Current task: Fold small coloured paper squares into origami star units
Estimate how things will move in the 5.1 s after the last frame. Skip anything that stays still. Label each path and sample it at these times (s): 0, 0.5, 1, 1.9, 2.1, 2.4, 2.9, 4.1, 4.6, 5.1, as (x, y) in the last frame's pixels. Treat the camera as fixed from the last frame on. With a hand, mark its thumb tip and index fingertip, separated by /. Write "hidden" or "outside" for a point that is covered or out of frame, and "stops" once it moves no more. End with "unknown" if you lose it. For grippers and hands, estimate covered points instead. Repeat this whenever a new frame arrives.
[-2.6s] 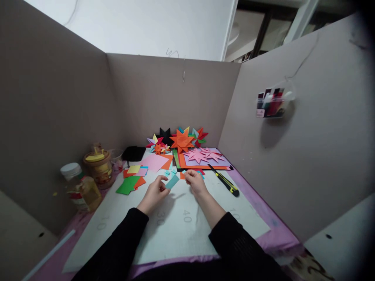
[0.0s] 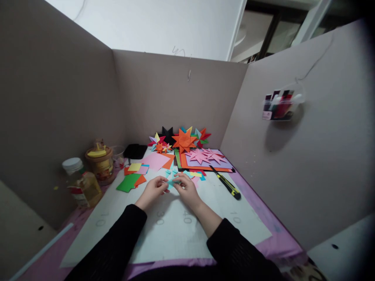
light blue paper square: (172, 184) (171, 185) (172, 189) (170, 180) (170, 180) (172, 180) (172, 180) (172, 180) (166, 187) (159, 191)
left hand: (170, 184)/(168, 183) (171, 188)/(169, 184) (171, 193)/(169, 193) (170, 185)/(168, 181) (171, 186)/(169, 183) (173, 186)/(171, 183) (174, 186)/(171, 183) (175, 188)/(171, 184) (159, 183)/(161, 179) (149, 200)/(160, 200)
right hand: (176, 184)/(173, 183) (179, 186)/(175, 188) (175, 186)/(178, 179) (176, 188)/(170, 185) (173, 188)/(173, 186) (175, 183)/(177, 185) (176, 182)/(179, 184) (176, 182)/(179, 184) (172, 191)/(169, 193) (165, 196)/(162, 198)

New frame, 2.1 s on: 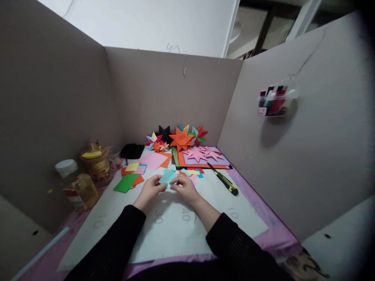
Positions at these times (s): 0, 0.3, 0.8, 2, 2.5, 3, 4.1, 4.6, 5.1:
light blue paper square: (168, 179) (170, 179) (169, 178) (169, 179) (164, 186) (157, 191) (159, 194) stops
left hand: (169, 185)/(167, 181) (171, 185)/(169, 182) (171, 185)/(169, 182) (172, 186)/(169, 183) (157, 183)/(158, 179) (147, 200)/(158, 199) (152, 204)/(162, 204) (152, 201)/(163, 199) (155, 203)/(164, 202)
right hand: (171, 186)/(170, 184) (173, 182)/(175, 183) (174, 181)/(176, 183) (174, 181)/(177, 182) (170, 190)/(167, 192) (163, 195)/(161, 197) (163, 192)/(163, 193) stops

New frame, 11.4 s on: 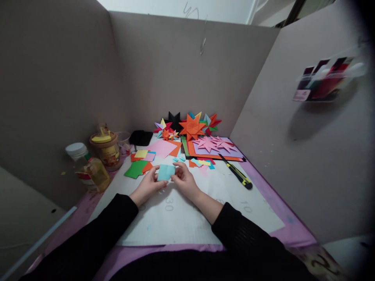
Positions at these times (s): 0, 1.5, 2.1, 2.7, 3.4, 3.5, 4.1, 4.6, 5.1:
right hand: (173, 176)/(174, 166) (173, 178)/(172, 180) (172, 178)/(171, 179) (171, 177)/(176, 165) (170, 178)/(175, 182) (170, 175)/(176, 180) (170, 176)/(177, 181) (171, 176)/(176, 181) (179, 165)/(180, 170)

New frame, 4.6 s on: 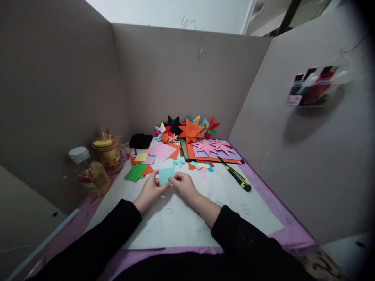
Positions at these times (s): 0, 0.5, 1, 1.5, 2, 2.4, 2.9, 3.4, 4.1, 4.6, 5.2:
light blue paper square: (166, 176) (165, 175) (169, 180) (165, 185) (167, 185) (166, 184) (167, 184) (168, 184) (166, 184) (166, 183) (166, 187)
left hand: (171, 184)/(165, 173) (170, 184)/(165, 173) (161, 186)/(168, 175) (157, 186)/(165, 183) (165, 190)/(167, 192) (164, 187)/(164, 190) (164, 185)/(163, 189) (164, 185)/(163, 188) (160, 186)/(160, 185) (163, 187)/(162, 187) (161, 186)/(160, 189)
right hand: (171, 179)/(176, 184) (179, 168)/(180, 173) (174, 179)/(178, 183) (178, 187)/(169, 189) (178, 187)/(169, 190) (175, 190)/(168, 193) (178, 190)/(168, 189) (177, 190)/(169, 193) (174, 193)/(167, 193) (174, 189)/(164, 187) (177, 192)/(166, 193)

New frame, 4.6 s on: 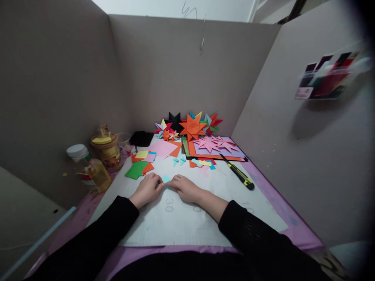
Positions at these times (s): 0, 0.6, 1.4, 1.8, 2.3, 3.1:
right hand: (174, 187)/(164, 185) (177, 190)/(166, 191) (173, 195)/(163, 195) (171, 196)/(163, 195) stops

